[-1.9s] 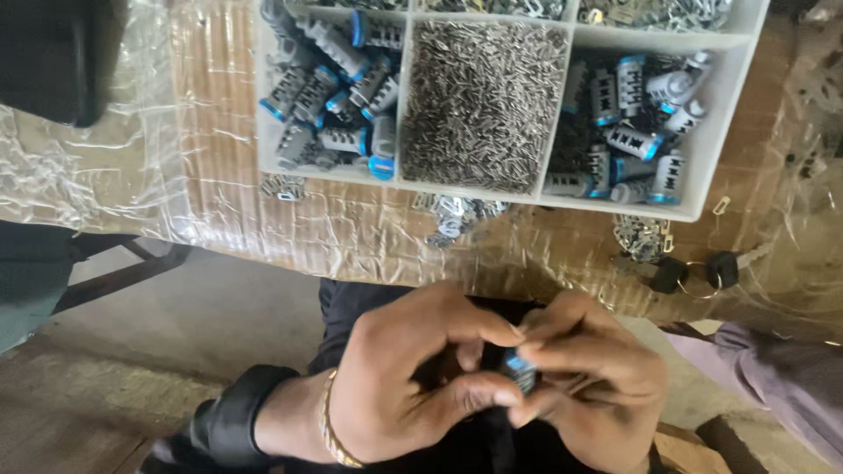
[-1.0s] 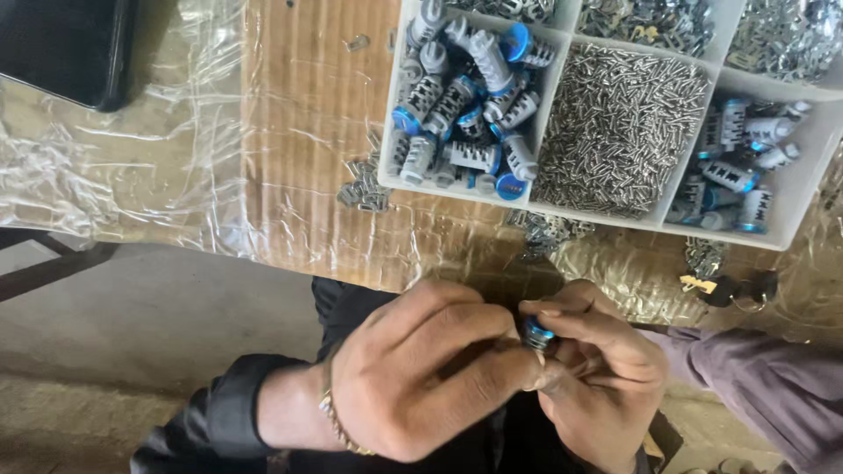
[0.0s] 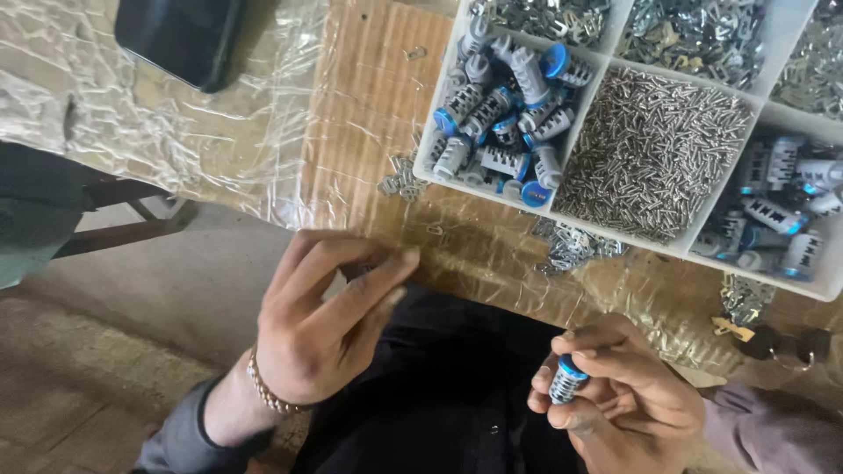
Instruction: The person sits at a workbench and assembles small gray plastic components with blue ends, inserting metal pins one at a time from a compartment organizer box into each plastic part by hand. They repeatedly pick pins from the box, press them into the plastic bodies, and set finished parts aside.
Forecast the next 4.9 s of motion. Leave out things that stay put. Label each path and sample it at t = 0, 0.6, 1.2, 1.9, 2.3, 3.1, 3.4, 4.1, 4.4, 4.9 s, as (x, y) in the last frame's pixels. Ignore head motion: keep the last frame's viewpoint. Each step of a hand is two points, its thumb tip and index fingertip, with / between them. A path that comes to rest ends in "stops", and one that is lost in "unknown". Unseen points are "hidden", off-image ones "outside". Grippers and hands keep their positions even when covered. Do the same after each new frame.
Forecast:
gray lock cylinder with blue cap: (566, 381) (532, 359) (724, 442) (515, 407) hidden hidden hidden hidden hidden hidden
gray lock cylinder with blue cap: (773, 216) (773, 216) (773, 216) (773, 216) (762, 203) (742, 179) (735, 186) (720, 193) (726, 186) (700, 188)
black-headed keys on a ring: (780, 345) (780, 345) (780, 345) (477, 409) hidden hidden hidden hidden hidden hidden
left hand: (401, 288)/(415, 255) (485, 363)/(477, 350) (683, 402)/(749, 373) (506, 412)/(526, 394) (574, 190)/(595, 160) (708, 208)/(708, 168) (715, 208)/(719, 165) (721, 199)/(709, 170) (707, 200)/(728, 156) (685, 200)/(692, 169)
right hand: (552, 406)/(580, 363) (521, 388)/(551, 338) (736, 473)/(732, 426) (522, 404)/(520, 368) (742, 246)/(788, 210) (715, 202)/(789, 139) (725, 205)/(790, 153) (707, 207)/(761, 172) (720, 206)/(779, 155) (700, 201)/(754, 160)

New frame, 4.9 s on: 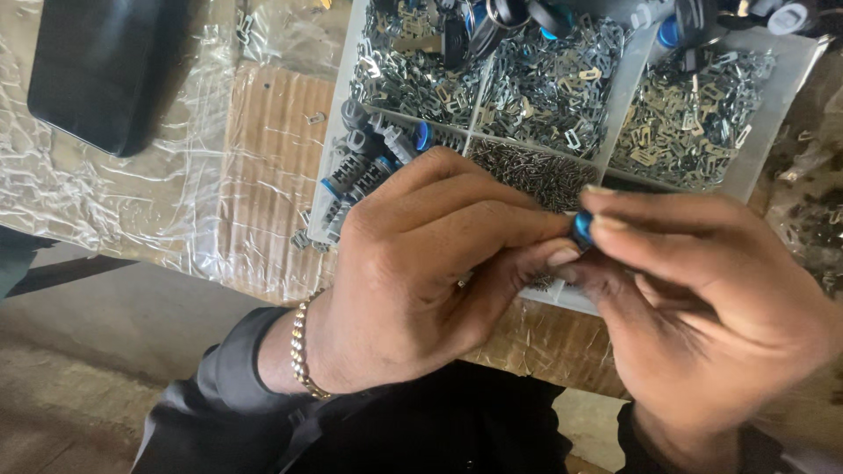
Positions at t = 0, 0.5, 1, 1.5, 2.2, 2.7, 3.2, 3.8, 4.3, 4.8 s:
gray lock cylinder with blue cap: (580, 233) (574, 243) (613, 217) (608, 237) (596, 224) (600, 242) (604, 245) (613, 215) (618, 440) (579, 429)
left hand: (554, 251)/(552, 226) (558, 262)/(547, 233) (552, 240)/(552, 216) (553, 258)/(576, 231) (552, 225)/(541, 201) (576, 260)/(562, 232) (546, 262)/(548, 238) (510, 214)/(535, 189) (840, 413)/outside unknown
right hand: (583, 243)/(618, 210) (570, 239)/(606, 209) (599, 241)/(652, 190) (597, 256)/(640, 211) (586, 238)/(630, 193) (589, 250)/(633, 225) (592, 260)/(645, 224) (580, 230)/(646, 155) (587, 452)/(641, 438) (553, 443)/(598, 431)

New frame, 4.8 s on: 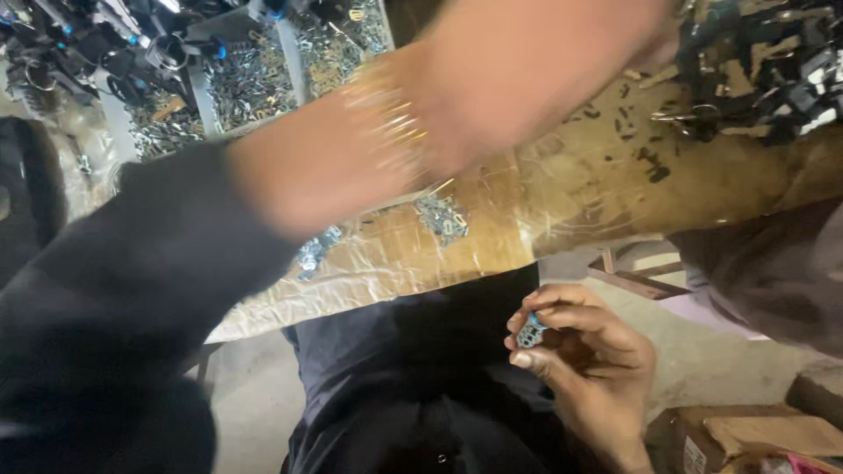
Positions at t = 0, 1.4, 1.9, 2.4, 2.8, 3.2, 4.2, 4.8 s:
gray lock cylinder with blue cap: (531, 330) (584, 302) (539, 351) (545, 366) (467, 358) (442, 348) (444, 346) (418, 353)
right hand: (521, 356)/(544, 321) (570, 333)/(603, 283) (532, 387)/(548, 328) (542, 389)/(553, 339) (467, 389)/(478, 329) (445, 371)/(445, 332) (443, 373)/(447, 316) (421, 374)/(423, 339)

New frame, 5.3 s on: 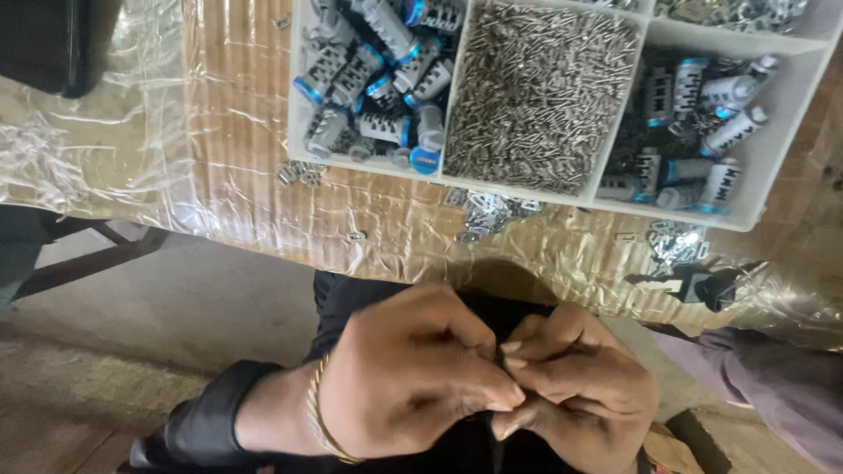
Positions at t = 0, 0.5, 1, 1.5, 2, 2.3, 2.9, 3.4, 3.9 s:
gray lock cylinder with blue cap: (516, 361) (526, 370) (521, 357) (506, 355) (517, 360) (505, 356) (512, 341) (503, 359) (487, 361)
left hand: (487, 396)/(502, 381) (460, 340)/(466, 308) (461, 338)/(479, 335) (491, 368)/(486, 357) (495, 368)/(504, 349) (473, 356)/(484, 337) (483, 347)/(487, 338) (477, 388)/(479, 372) (366, 282)/(364, 267)
right hand: (507, 397)/(520, 364) (518, 399)/(529, 346) (515, 386)/(539, 332) (506, 386)/(520, 333) (521, 385)/(531, 332) (513, 384)/(515, 332) (514, 380)/(518, 318) (508, 396)/(514, 340) (491, 391)/(499, 333)

